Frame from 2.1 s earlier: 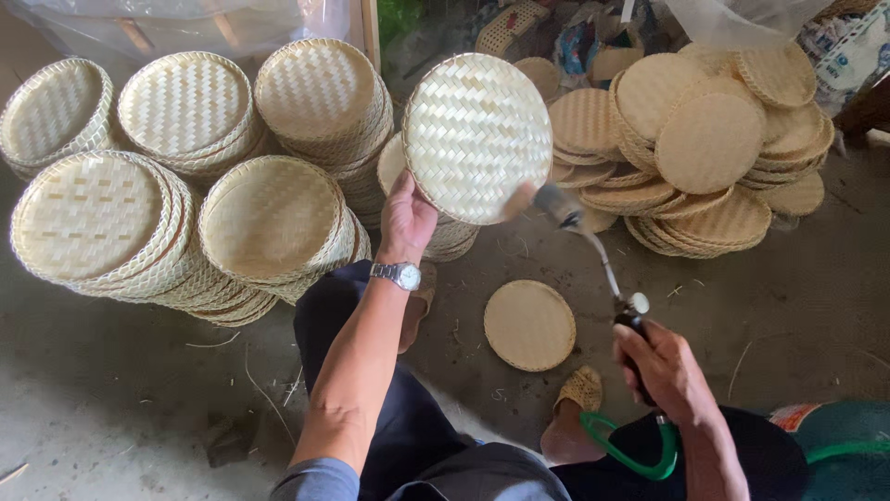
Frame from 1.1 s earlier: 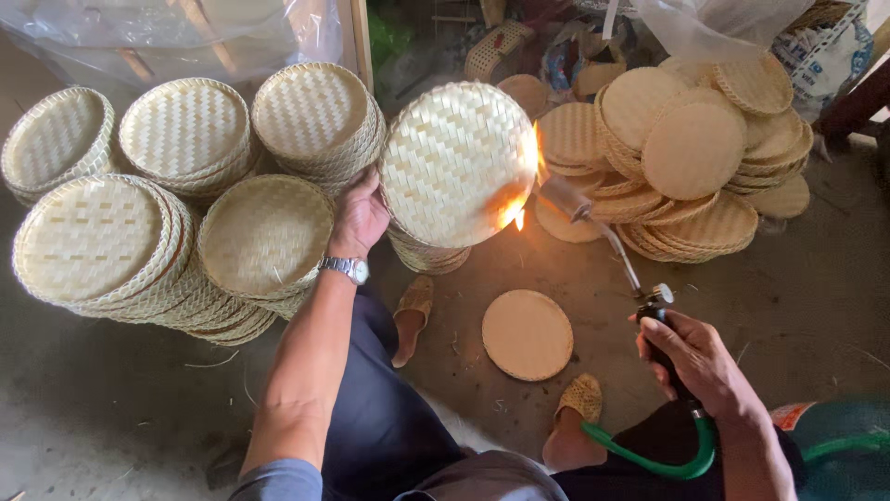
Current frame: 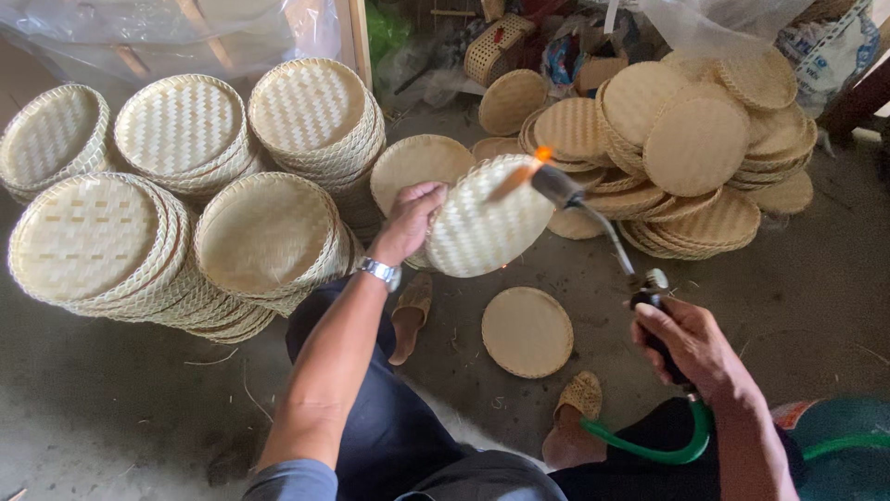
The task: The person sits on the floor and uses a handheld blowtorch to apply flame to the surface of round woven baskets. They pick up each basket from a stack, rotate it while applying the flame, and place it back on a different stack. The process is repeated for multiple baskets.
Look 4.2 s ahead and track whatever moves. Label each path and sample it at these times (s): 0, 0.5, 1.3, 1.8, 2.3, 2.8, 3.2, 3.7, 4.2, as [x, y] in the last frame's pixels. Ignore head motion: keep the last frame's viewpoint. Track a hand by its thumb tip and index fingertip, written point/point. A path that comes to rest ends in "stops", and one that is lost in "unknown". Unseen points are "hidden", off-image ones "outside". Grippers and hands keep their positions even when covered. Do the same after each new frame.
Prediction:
round woven bamboo tray: [489, 217] [497, 183] [424, 154] [413, 179] stops
round woven bamboo tray: [527, 333] [527, 333] [527, 333] [527, 333] [527, 333] [529, 342] [535, 339] [540, 271] [488, 151]
blowtorch with green hose: [637, 283] [600, 321] [634, 273] [626, 266] [650, 251] [671, 259] [667, 260] [666, 259] [608, 287]
left hand: [442, 194]/[450, 192] [434, 178]/[442, 176] [438, 188]/[438, 194] [423, 220]/[433, 214] [508, 312]/[499, 295] [499, 337]/[489, 347] [503, 340]/[503, 345] [503, 262]/[495, 263] [437, 180]/[438, 188]
right hand: [644, 307]/[640, 335] [612, 344]/[626, 376] [637, 291]/[636, 319] [630, 285]/[630, 313] [649, 268]/[645, 289] [668, 277]/[660, 295] [664, 277]/[657, 298] [664, 276]/[654, 300] [613, 313]/[609, 335]

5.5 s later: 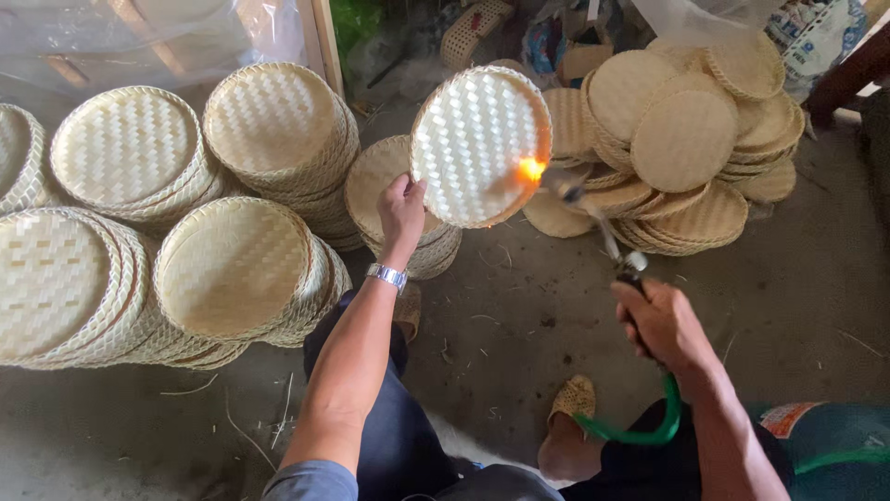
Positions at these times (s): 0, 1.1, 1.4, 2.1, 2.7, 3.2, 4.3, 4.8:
round woven bamboo tray: [481, 147] [484, 165] [483, 170] [460, 151] [472, 186] [473, 199] [469, 213] [469, 216]
blowtorch with green hose: [620, 264] [644, 244] [632, 262] [656, 279] [618, 244] [609, 245] [580, 253] [592, 264]
left hand: [424, 180]/[425, 181] [423, 185]/[424, 187] [422, 186]/[423, 186] [395, 186]/[397, 191] [405, 194]/[405, 200] [413, 197]/[411, 198] [430, 205]/[426, 201] [428, 204]/[426, 203]
right hand: [620, 287]/[625, 318] [648, 267]/[640, 295] [631, 281]/[633, 311] [659, 306]/[655, 333] [624, 263]/[624, 295] [609, 264]/[611, 294] [583, 274]/[589, 304] [593, 283]/[598, 313]

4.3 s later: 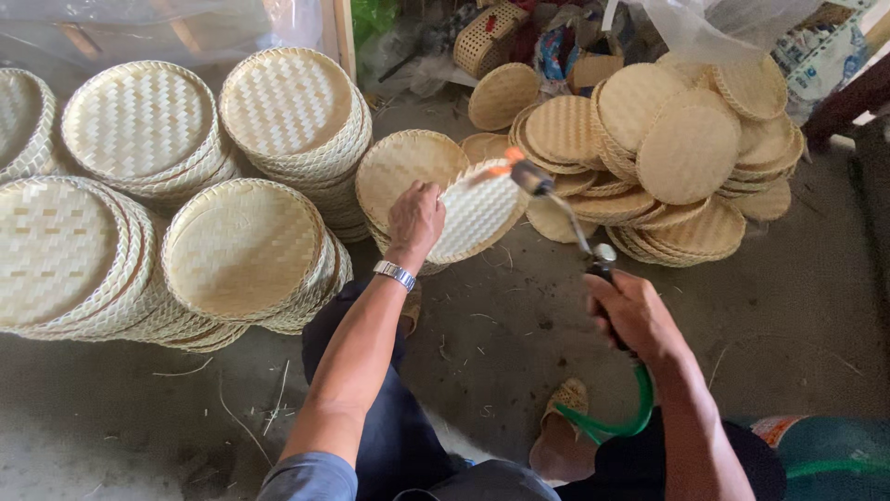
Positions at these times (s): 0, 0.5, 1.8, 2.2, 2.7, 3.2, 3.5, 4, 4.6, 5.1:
round woven bamboo tray: [477, 212] [477, 214] [571, 247] [542, 315] [535, 333] [516, 259] [512, 243] [502, 231] [501, 209] [504, 193]
blowtorch with green hose: [590, 257] [600, 270] [682, 253] [638, 269] [617, 271] [656, 269] [577, 300] [599, 281] [606, 262] [639, 280]
left hand: [439, 201]/[435, 197] [438, 200]/[435, 199] [480, 213]/[461, 188] [501, 245]/[501, 224] [504, 268]/[513, 255] [473, 238]/[467, 241] [470, 226]/[465, 227] [457, 226]/[451, 226] [446, 214]/[445, 207] [439, 211]/[441, 199]
right hand: [592, 278]/[595, 309] [600, 288]/[603, 319] [645, 281]/[657, 282] [621, 311]/[629, 309] [601, 310]/[606, 305] [646, 291]/[639, 308] [582, 329]/[589, 344] [596, 305]/[599, 330] [606, 288]/[607, 313] [631, 303]/[630, 330]

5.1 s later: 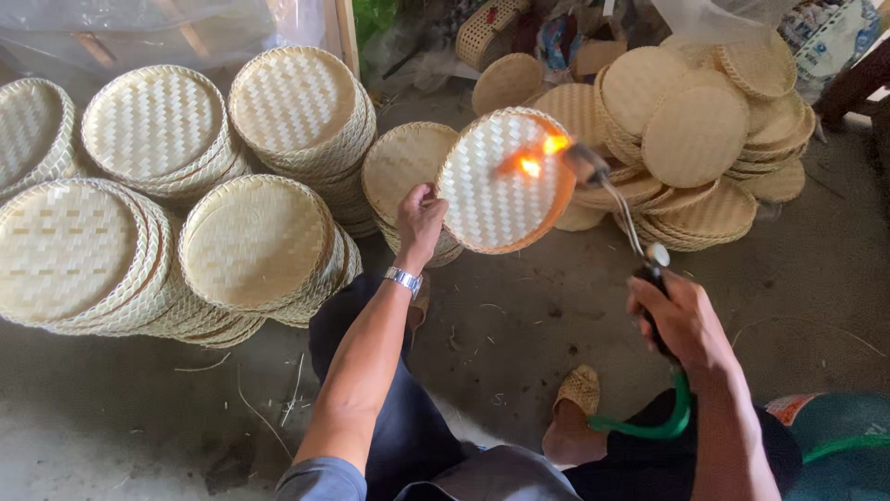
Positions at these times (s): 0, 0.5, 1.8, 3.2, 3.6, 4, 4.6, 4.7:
round woven bamboo tray: [506, 181] [496, 154] [494, 177] [532, 226] [542, 314] [553, 254] [510, 195] [498, 190]
blowtorch with green hose: [644, 259] [580, 288] [635, 276] [708, 285] [707, 299] [708, 305] [613, 275] [599, 272]
left hand: [443, 202]/[445, 190] [435, 193]/[433, 186] [434, 199]/[435, 189] [471, 225]/[494, 202] [525, 311]/[533, 278] [531, 259]/[528, 264] [450, 188]/[457, 201] [439, 185]/[443, 207]
right hand: [637, 282]/[637, 309] [586, 319]/[594, 339] [633, 298]/[644, 328] [695, 305]/[686, 328] [695, 321]/[688, 341] [697, 324]/[688, 344] [611, 303]/[612, 327] [608, 306]/[609, 330]

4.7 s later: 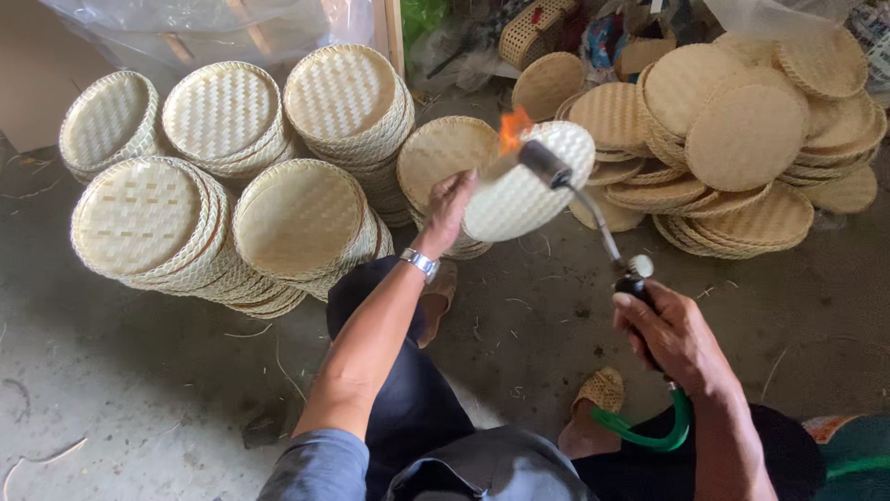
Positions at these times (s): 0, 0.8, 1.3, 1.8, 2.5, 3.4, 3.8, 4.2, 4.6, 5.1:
round woven bamboo tray: [528, 182] [518, 141] [489, 125] [484, 125] [497, 155] [519, 181] [519, 158] [511, 153] [473, 113] [461, 148]
blowtorch with green hose: [620, 264] [601, 276] [618, 289] [654, 269] [659, 271] [625, 249] [608, 282] [610, 268] [670, 242] [715, 218]
left hand: [471, 175]/[475, 196] [449, 164]/[461, 162] [417, 157]/[430, 141] [404, 158]/[419, 142] [414, 159]/[427, 150] [452, 175]/[458, 181] [449, 161]/[461, 157] [448, 153]/[458, 150] [469, 158]/[469, 151] [459, 207]/[470, 197]
right hand: [627, 298]/[627, 322] [604, 307]/[609, 333] [622, 318]/[625, 344] [655, 297]/[653, 326] [666, 294]/[665, 327] [633, 280]/[634, 307] [620, 306]/[625, 330] [617, 296]/[624, 320] [665, 261]/[664, 287] [707, 239]/[699, 255]

